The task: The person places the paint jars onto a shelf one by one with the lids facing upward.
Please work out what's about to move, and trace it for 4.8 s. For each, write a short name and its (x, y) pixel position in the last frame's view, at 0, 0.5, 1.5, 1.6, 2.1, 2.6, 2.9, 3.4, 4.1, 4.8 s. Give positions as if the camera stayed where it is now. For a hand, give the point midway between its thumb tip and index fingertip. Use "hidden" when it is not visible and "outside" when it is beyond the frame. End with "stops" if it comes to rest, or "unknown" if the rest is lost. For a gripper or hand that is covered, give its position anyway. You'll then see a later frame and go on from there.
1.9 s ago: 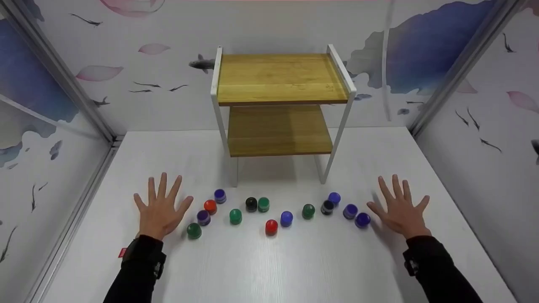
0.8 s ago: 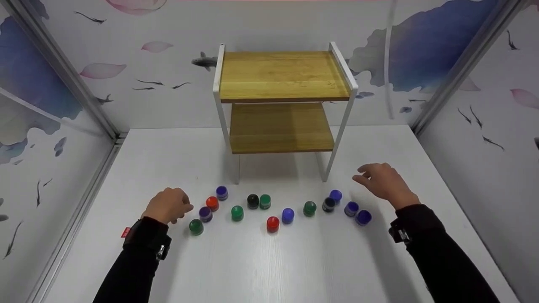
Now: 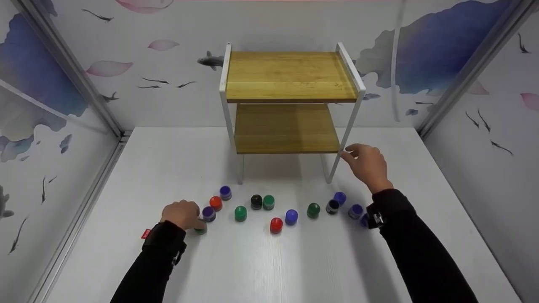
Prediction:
green paint jar: (200, 229) (204, 230) (200, 219) (199, 219) (197, 215) (196, 215) (195, 211) (196, 207) (197, 207) (197, 200)
left hand: (205, 225) (211, 230) (207, 230) (206, 229) (205, 220) (203, 220) (203, 213) (202, 207) (205, 203) (202, 199)

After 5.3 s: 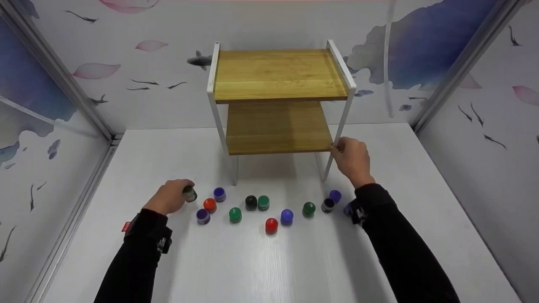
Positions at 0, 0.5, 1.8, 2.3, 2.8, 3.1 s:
green paint jar: (190, 194) (202, 188) (252, 143) (244, 104) (232, 87) (230, 82)
left hand: (196, 191) (210, 188) (261, 145) (254, 106) (241, 83) (240, 79)

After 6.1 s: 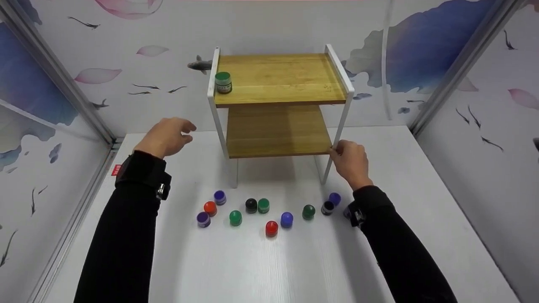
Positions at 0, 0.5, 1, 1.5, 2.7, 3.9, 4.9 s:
purple paint jar: (203, 220) (203, 220) (203, 220) (205, 219) (204, 217) (201, 213) (196, 201)
left hand: (199, 136) (200, 180) (204, 209) (210, 219) (212, 215) (209, 212) (206, 201)

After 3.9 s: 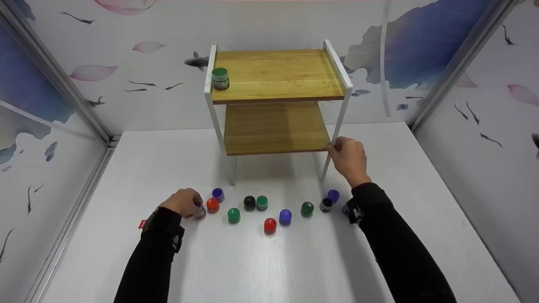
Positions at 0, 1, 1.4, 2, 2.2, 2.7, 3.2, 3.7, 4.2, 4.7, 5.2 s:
purple paint jar: (199, 210) (194, 199) (196, 191) (204, 180) (209, 178) (228, 169) (243, 152) (247, 129) (242, 97) (238, 80) (239, 78)
left hand: (207, 210) (204, 198) (205, 191) (214, 182) (219, 179) (236, 172) (251, 156) (255, 132) (250, 98) (246, 79) (246, 77)

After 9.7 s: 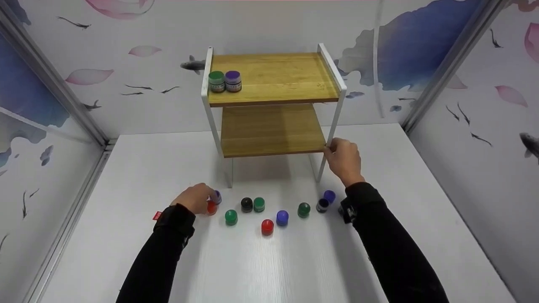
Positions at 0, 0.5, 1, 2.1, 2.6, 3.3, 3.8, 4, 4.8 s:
orange-red paint jar: (211, 207) (212, 209) (212, 212) (217, 214) (216, 213) (217, 211) (217, 206) (217, 204) (226, 194)
left hand: (219, 208) (220, 212) (220, 215) (224, 214) (227, 215) (227, 210) (227, 203) (227, 202) (236, 192)

